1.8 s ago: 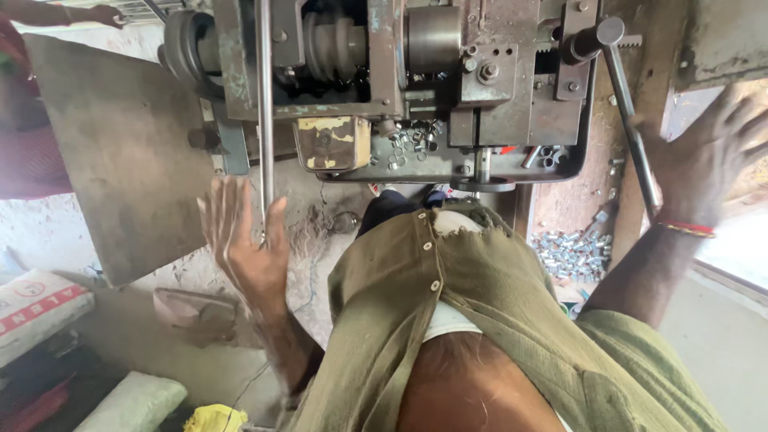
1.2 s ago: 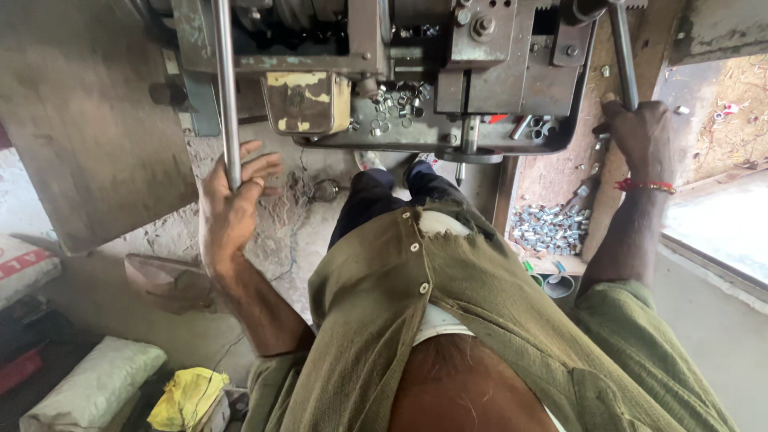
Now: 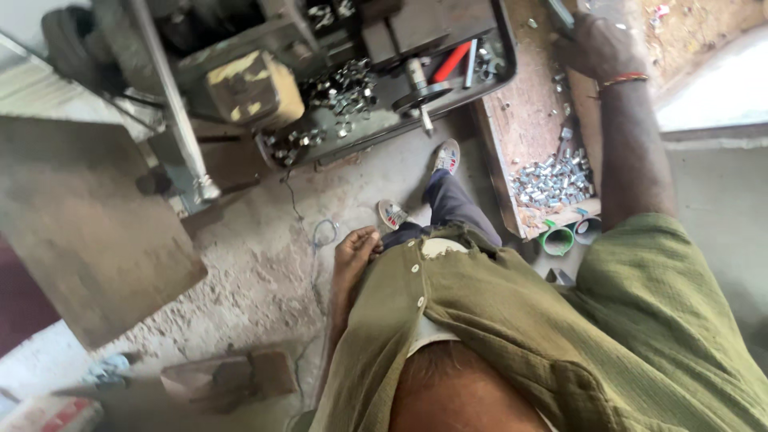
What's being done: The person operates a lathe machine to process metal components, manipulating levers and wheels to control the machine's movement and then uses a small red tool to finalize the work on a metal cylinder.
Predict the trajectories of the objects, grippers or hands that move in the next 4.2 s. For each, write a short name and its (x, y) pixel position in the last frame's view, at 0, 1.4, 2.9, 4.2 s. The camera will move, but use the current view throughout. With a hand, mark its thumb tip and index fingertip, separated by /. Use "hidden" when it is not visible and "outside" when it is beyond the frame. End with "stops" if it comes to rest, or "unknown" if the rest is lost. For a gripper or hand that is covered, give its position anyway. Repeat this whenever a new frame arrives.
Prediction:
long shiny steel lever: (166, 82) (166, 82) (166, 82) (251, 175)
dark metal lever with hub: (562, 17) hidden (658, 4) (651, 87)
black handwheel: (422, 97) (422, 97) (422, 97) (501, 172)
left hand: (371, 230)/(374, 228) outside (472, 278)/(481, 277) (230, 302)/(246, 282)
right hand: (553, 38)/(577, 30) (501, 146)/(503, 126) (665, 31)/(666, 47) (521, 199)/(529, 168)

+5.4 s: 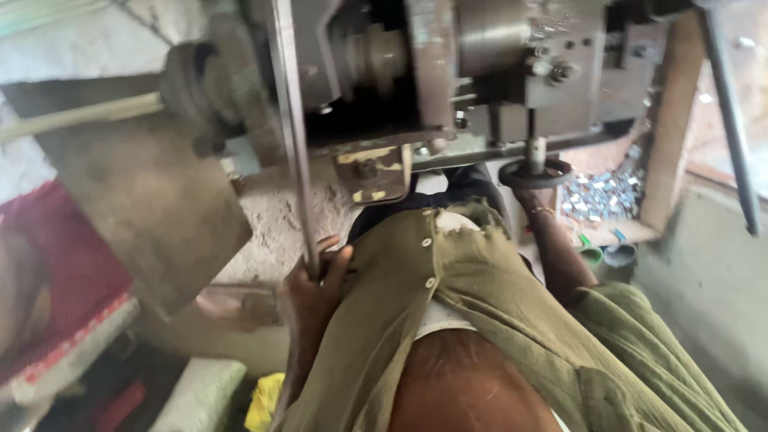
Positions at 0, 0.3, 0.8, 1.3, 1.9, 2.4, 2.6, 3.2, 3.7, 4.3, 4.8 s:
long shiny steel lever: (294, 126) (281, 116) (283, 115) (266, 124) (248, 106) (240, 111) (237, 112) (232, 108) (231, 108) (232, 113) (231, 114)
left hand: (348, 253)/(337, 240) (333, 245)/(327, 235) (267, 242)/(266, 234) (210, 284)/(222, 257) (187, 264)/(198, 242) (169, 274)/(189, 258) (163, 273)/(185, 261) (161, 265)/(179, 252) (160, 261)/(179, 252) (163, 268)/(183, 259) (160, 269)/(186, 268)
right hand: (506, 167)/(517, 161) (497, 169)/(507, 170) (497, 169)/(510, 170) (500, 167)/(510, 171) (508, 164)/(520, 158) (496, 162)/(503, 170) (496, 164)/(503, 173) (497, 181)/(487, 173) (546, 179)/(538, 185) (508, 195)/(503, 199) (582, 168)/(542, 176)

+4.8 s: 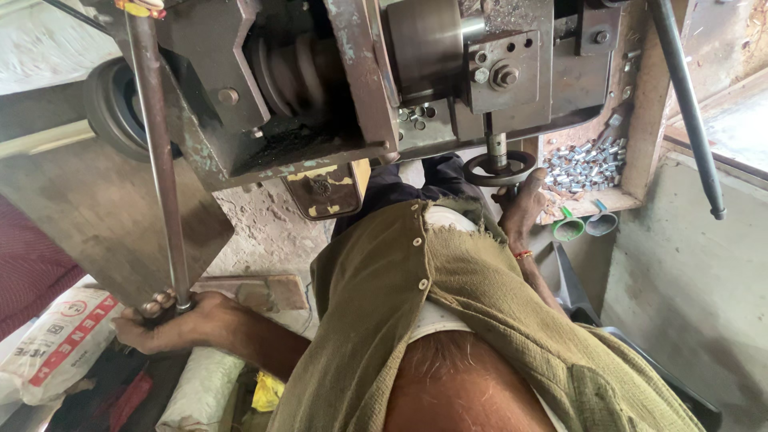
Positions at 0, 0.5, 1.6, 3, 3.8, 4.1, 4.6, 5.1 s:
left hand: (112, 328)/(141, 320) (111, 331)/(140, 320) (114, 330)/(135, 314) (104, 327)/(128, 314) (107, 328)/(131, 316) (110, 331)/(126, 313) (130, 323)/(147, 310) (102, 330)/(122, 314)
right hand: (543, 174)/(506, 178) (558, 171)/(515, 176) (517, 194)/(506, 199) (549, 166)/(511, 176) (552, 163)/(516, 188) (478, 166)/(477, 172) (504, 172)/(496, 163) (489, 166)/(499, 155)

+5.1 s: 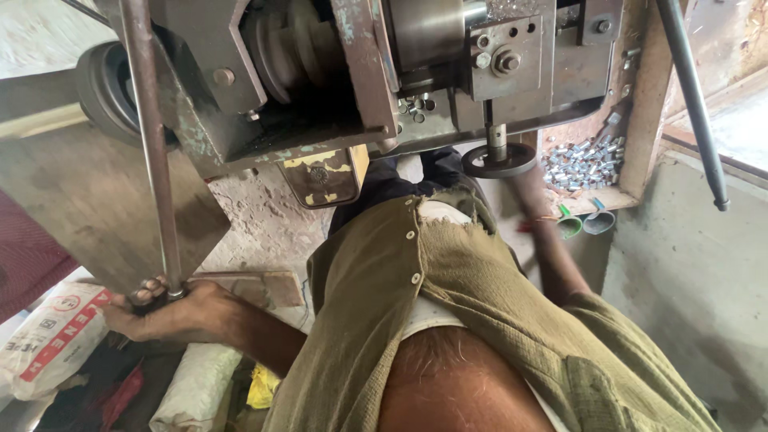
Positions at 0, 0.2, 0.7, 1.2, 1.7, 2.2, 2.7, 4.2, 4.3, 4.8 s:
long shiny steel lever: (152, 142) (156, 140) (156, 143) (159, 141) (160, 140) (159, 143) (159, 144) (172, 146) (162, 145) (157, 145)
left hand: (105, 316)/(124, 300) (104, 314)/(123, 301) (106, 314)/(125, 298) (106, 313)/(124, 297) (120, 311)/(139, 300) (107, 310)/(128, 303) (103, 315)/(126, 303) (126, 310)/(141, 301) (114, 313)/(133, 304) (100, 314)/(126, 306)
right hand: (494, 162)/(504, 151) (486, 178)/(479, 187) (563, 158)/(525, 183) (471, 168)/(471, 172) (477, 167)/(471, 165) (511, 181)/(507, 177) (544, 159)/(512, 172) (496, 167)/(486, 159) (485, 166)/(483, 165) (463, 183)/(467, 180)

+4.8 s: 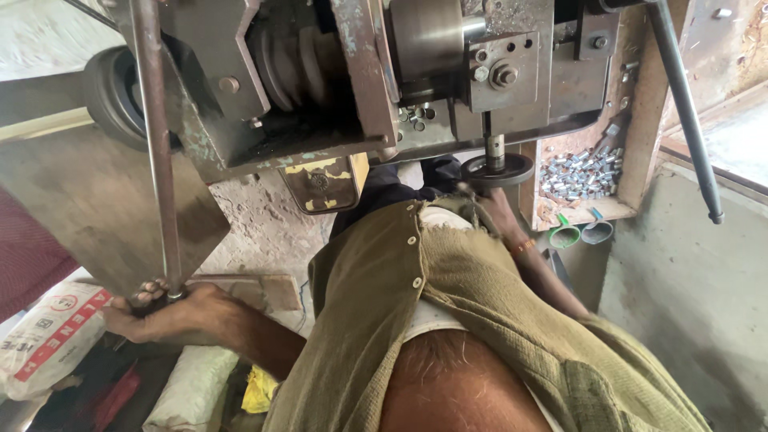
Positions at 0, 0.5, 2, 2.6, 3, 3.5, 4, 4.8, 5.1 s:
left hand: (100, 315)/(125, 306) (103, 314)/(128, 302) (101, 312)/(123, 300) (105, 312)/(127, 302) (107, 314)/(127, 305) (107, 315)/(127, 304) (121, 309)/(142, 301) (106, 314)/(125, 302) (108, 310)/(129, 301)
right hand: (462, 187)/(466, 184) (559, 163)/(519, 181) (482, 187)/(480, 169) (544, 165)/(515, 160) (558, 162)/(520, 187) (482, 168)/(480, 173) (495, 168)/(490, 165) (521, 162)/(499, 175) (557, 162)/(519, 178)

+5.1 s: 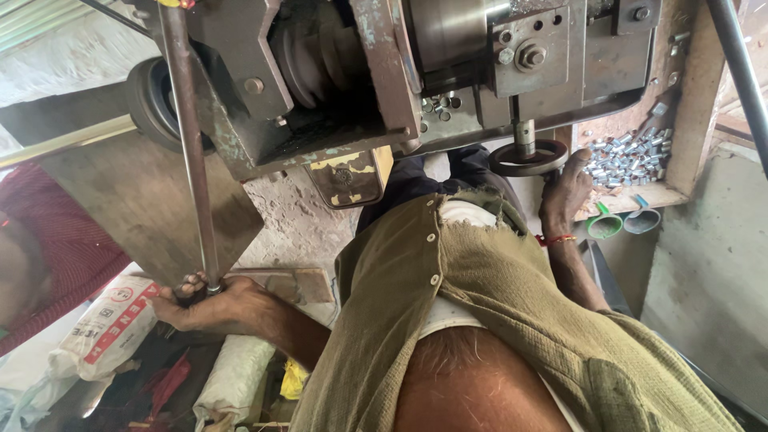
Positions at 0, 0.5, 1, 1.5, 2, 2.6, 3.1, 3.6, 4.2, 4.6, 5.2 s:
right hand: (591, 153)/(549, 172) (532, 163)/(528, 194) (504, 190)/(493, 183) (506, 185)/(505, 197) (556, 157)/(531, 173) (591, 151)/(552, 179) (501, 157)/(500, 163) (518, 160)/(521, 154) (500, 173)/(498, 166) (586, 152)/(546, 167) (539, 168)/(526, 192)

